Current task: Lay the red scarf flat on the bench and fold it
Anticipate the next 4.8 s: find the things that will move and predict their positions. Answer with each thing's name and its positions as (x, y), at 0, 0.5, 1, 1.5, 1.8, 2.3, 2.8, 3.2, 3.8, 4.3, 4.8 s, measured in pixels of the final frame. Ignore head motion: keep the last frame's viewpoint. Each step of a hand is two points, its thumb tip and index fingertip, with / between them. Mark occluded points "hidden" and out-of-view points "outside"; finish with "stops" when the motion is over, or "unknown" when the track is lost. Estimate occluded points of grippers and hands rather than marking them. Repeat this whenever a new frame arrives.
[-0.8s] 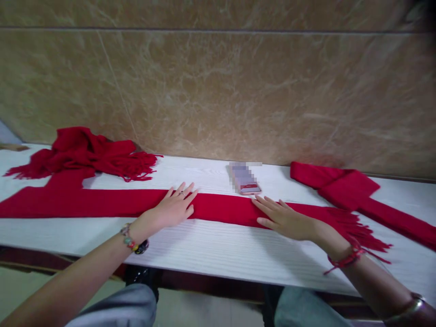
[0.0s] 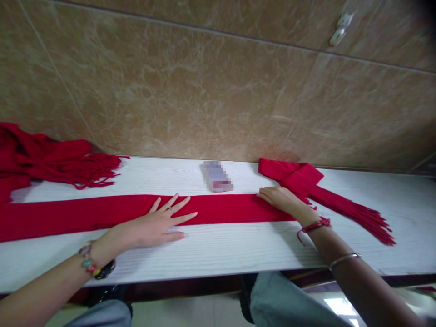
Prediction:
long red fringed scarf: (119, 212) (119, 212) (119, 212) (119, 212) (119, 212) (177, 201) (184, 203) (184, 203) (184, 203) (169, 205) (154, 207)
left hand: (185, 234)/(195, 214) (206, 226)/(212, 205) (203, 228)/(210, 208) unknown
right hand: (258, 196)/(262, 198) (237, 204)/(229, 193) (284, 204)/(277, 198) (301, 208)/(300, 205) (288, 213)/(289, 196) (301, 221)/(281, 194) (328, 218)/(314, 201) (293, 217)/(289, 201) (300, 213)/(293, 200) unknown

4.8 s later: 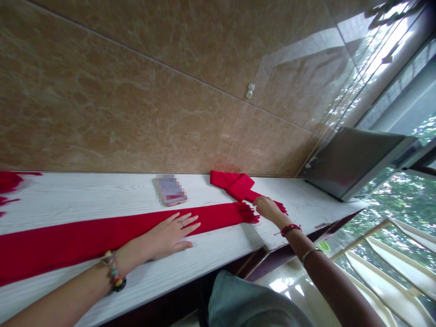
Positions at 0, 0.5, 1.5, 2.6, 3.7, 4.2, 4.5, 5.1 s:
long red fringed scarf: (85, 239) outside stops
left hand: (193, 245)/(201, 226) (194, 247)/(200, 227) (27, 289)/(61, 252) outside unknown
right hand: (256, 204)/(251, 205) (225, 219)/(219, 208) (175, 235)/(165, 224) (34, 294)/(41, 259) (147, 253)/(145, 226) (113, 256)/(119, 227) (142, 247)/(142, 224) (181, 230)/(177, 214)

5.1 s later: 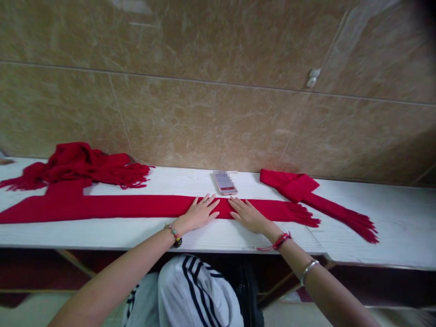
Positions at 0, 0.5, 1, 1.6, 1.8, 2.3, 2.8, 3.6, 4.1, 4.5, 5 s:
left hand: (218, 214)/(219, 202) (213, 217)/(215, 203) (180, 215)/(187, 210) (202, 215)/(206, 213) (198, 211)/(208, 212) (199, 219)/(213, 212) (160, 222)/(171, 210) (141, 214)/(162, 208) (146, 222)/(162, 212) (137, 214)/(149, 205) (102, 217)/(109, 204)
right hand: (233, 213)/(229, 200) (282, 209)/(277, 202) (224, 217)/(216, 211) (236, 215)/(227, 211) (239, 215)/(227, 210) (240, 221)/(228, 212) (216, 219)/(206, 213) (192, 215)/(181, 211) (191, 219)/(180, 216) (161, 224)/(156, 209) (148, 223)/(142, 212)

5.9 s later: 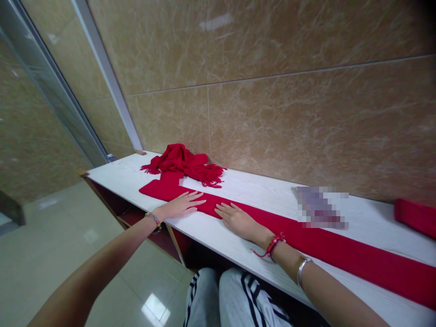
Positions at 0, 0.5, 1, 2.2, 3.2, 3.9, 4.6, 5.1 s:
long red fringed scarf: (211, 204) (211, 204) (211, 204) (211, 204) (211, 204) (211, 204) (211, 204) (258, 214)
left hand: (197, 209)/(206, 202) (189, 202)/(195, 194) (192, 201)/(196, 193) (174, 192)/(174, 183) (215, 207)/(219, 196) (282, 229)/(286, 217) (317, 252)/(323, 236) (319, 254)/(325, 237)
right hand: (223, 220)/(214, 211) (212, 219)/(212, 204) (205, 211)/(207, 198) (180, 203)/(184, 193) (242, 217)/(241, 203) (339, 251)/(329, 230) outside outside/(409, 249)

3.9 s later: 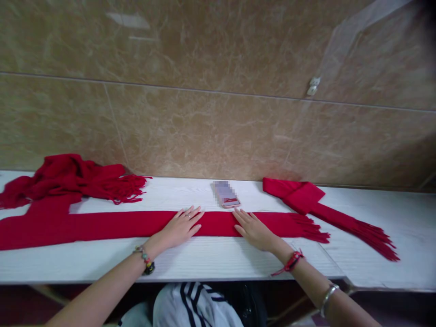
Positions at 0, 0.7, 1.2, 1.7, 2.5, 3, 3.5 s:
long red fringed scarf: (143, 223) (143, 223) (162, 221) (165, 221) (126, 225) (165, 222) (143, 231)
left hand: (201, 227)/(205, 214) (224, 235)/(228, 221) (225, 236)/(230, 221) (226, 229)/(227, 221) (184, 211)/(185, 217) (159, 217)/(165, 213) (122, 237)/(128, 223)
right hand: (237, 227)/(233, 214) (296, 228)/(287, 223) (277, 218)/(268, 210) (284, 216)/(278, 213) (199, 220)/(190, 211) (214, 214)/(208, 208) (167, 223)/(160, 218)

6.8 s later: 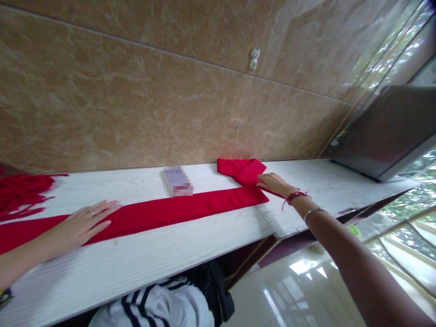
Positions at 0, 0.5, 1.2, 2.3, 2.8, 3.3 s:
long red fringed scarf: (146, 215) (110, 220) stops
left hand: (104, 221)/(119, 209) (175, 223)/(186, 209) (166, 216)/(175, 217) (167, 221)/(178, 211) (162, 215)/(169, 207) (161, 214)/(167, 205)
right hand: (257, 183)/(260, 183) (225, 210)/(216, 198) (241, 204)/(233, 204) (197, 197)/(190, 191) (184, 198)/(179, 189) (182, 190)/(181, 177)

